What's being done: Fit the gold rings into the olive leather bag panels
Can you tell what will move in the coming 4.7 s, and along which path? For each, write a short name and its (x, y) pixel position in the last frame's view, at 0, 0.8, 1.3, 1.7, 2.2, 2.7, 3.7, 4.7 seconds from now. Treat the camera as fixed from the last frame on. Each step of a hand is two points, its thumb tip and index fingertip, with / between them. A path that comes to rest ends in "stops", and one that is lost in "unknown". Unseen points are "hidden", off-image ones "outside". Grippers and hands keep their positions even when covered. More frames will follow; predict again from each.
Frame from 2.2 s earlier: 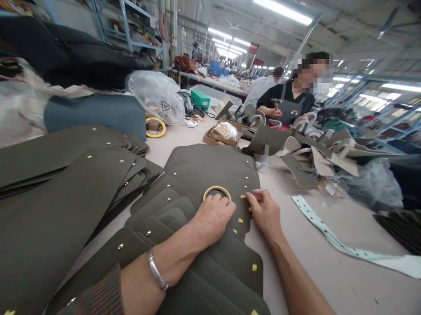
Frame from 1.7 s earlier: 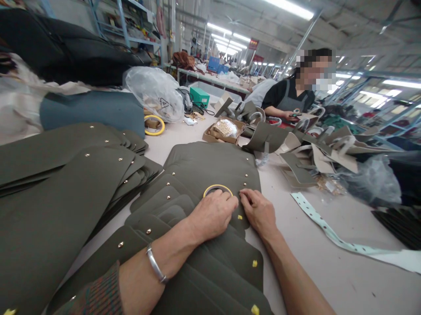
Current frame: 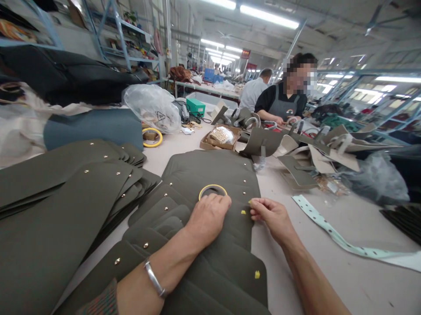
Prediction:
yellow tape roll: (213, 196) (215, 196) (215, 202) (215, 202) (215, 201) (222, 200) (219, 202) (215, 202)
left hand: (227, 209)/(229, 211) (227, 208)/(228, 209) (223, 217)/(228, 218) (224, 217)/(228, 217) (226, 216)/(228, 217) (232, 212)/(242, 203) (233, 211)/(234, 212) (225, 214)/(228, 218)
right hand: (249, 201)/(250, 205) (250, 211)/(251, 214) (245, 225)/(246, 229) (246, 226)/(243, 226) (247, 226)/(246, 232) (246, 230)/(246, 236) (242, 213)/(238, 216) (247, 207)/(248, 204)

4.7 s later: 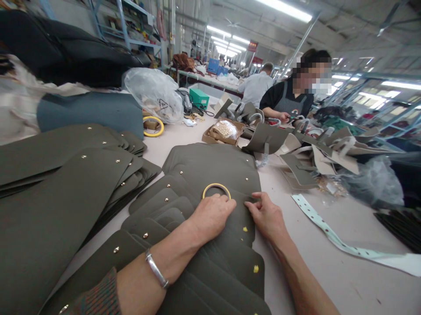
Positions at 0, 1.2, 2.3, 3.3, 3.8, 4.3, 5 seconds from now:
yellow tape roll: (216, 196) (224, 195) (226, 195) (217, 196) (217, 197) (218, 193) (144, 191)
left hand: (226, 208)/(229, 213) (235, 207)/(238, 209) (239, 207)/(238, 212) (228, 211)/(230, 214) (229, 212)/(231, 214) (235, 204)/(238, 205) (162, 196)/(165, 172)
right hand: (249, 203)/(249, 200) (248, 215)/(247, 217) (247, 199)/(247, 204) (254, 200)/(252, 203) (249, 202)/(246, 204) (247, 206)/(246, 205) (241, 191)/(235, 188)

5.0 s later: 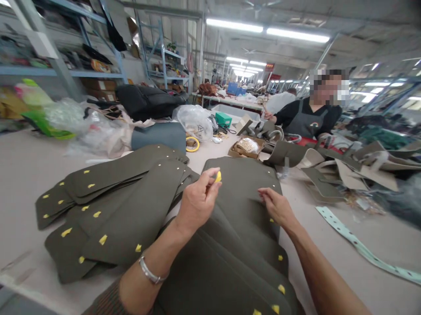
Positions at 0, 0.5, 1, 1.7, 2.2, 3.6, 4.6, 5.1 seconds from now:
yellow tape roll: (210, 182) (168, 243) (218, 215) (261, 191) (254, 193) (259, 198) (252, 195) (251, 194)
left hand: (220, 185)/(221, 172) (176, 268)/(182, 244) unknown
right hand: (265, 195)/(260, 192) (283, 192)/(279, 189) (283, 204)/(284, 200) (283, 222)/(280, 221) (279, 210)/(273, 207) (276, 207)/(275, 212) (277, 214)/(276, 216) (273, 213)/(271, 218)

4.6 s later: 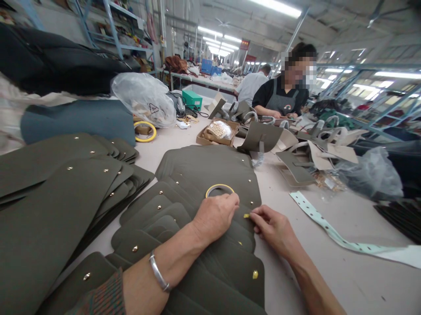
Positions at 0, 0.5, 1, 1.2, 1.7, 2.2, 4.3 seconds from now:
yellow tape roll: (220, 196) (218, 195) (224, 192) (218, 182) (198, 163) (176, 146) hidden
stack of olive leather panels with yellow tape tabs: (184, 258) (184, 258) (184, 258) (184, 258) (193, 275) outside hidden
left hand: (236, 207)/(235, 208) (236, 205)/(236, 206) (238, 199)/(238, 198) (233, 190)/(236, 186) (211, 165)/(214, 164) (190, 147)/(194, 147) unknown
right hand: (251, 214)/(250, 215) (246, 214)/(244, 220) (244, 216)/(245, 217) (235, 209)/(233, 208) (227, 193)/(227, 198) (185, 283)/(186, 256) unknown

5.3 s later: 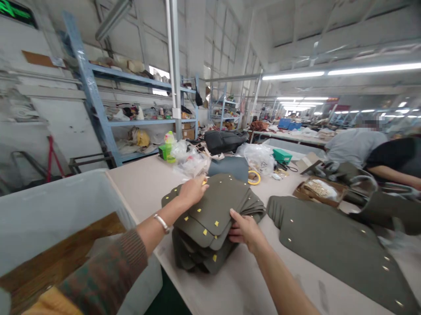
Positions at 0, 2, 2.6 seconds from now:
stack of olive leather panels with yellow tape tabs: (216, 208) (234, 190) (234, 190)
stack of olive leather panels with gold studs: (335, 243) (320, 236) (318, 241)
right hand: (226, 210)/(227, 216) (309, 209)/(308, 208) (312, 207)/(317, 208)

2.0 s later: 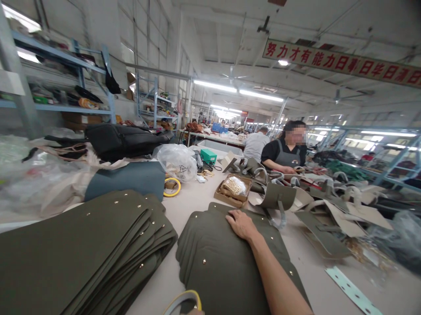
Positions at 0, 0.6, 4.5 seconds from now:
stack of olive leather panels with gold studs: (232, 261) (233, 263) outside
right hand: (228, 216)/(228, 213) (230, 211)/(235, 210) outside/(341, 302)

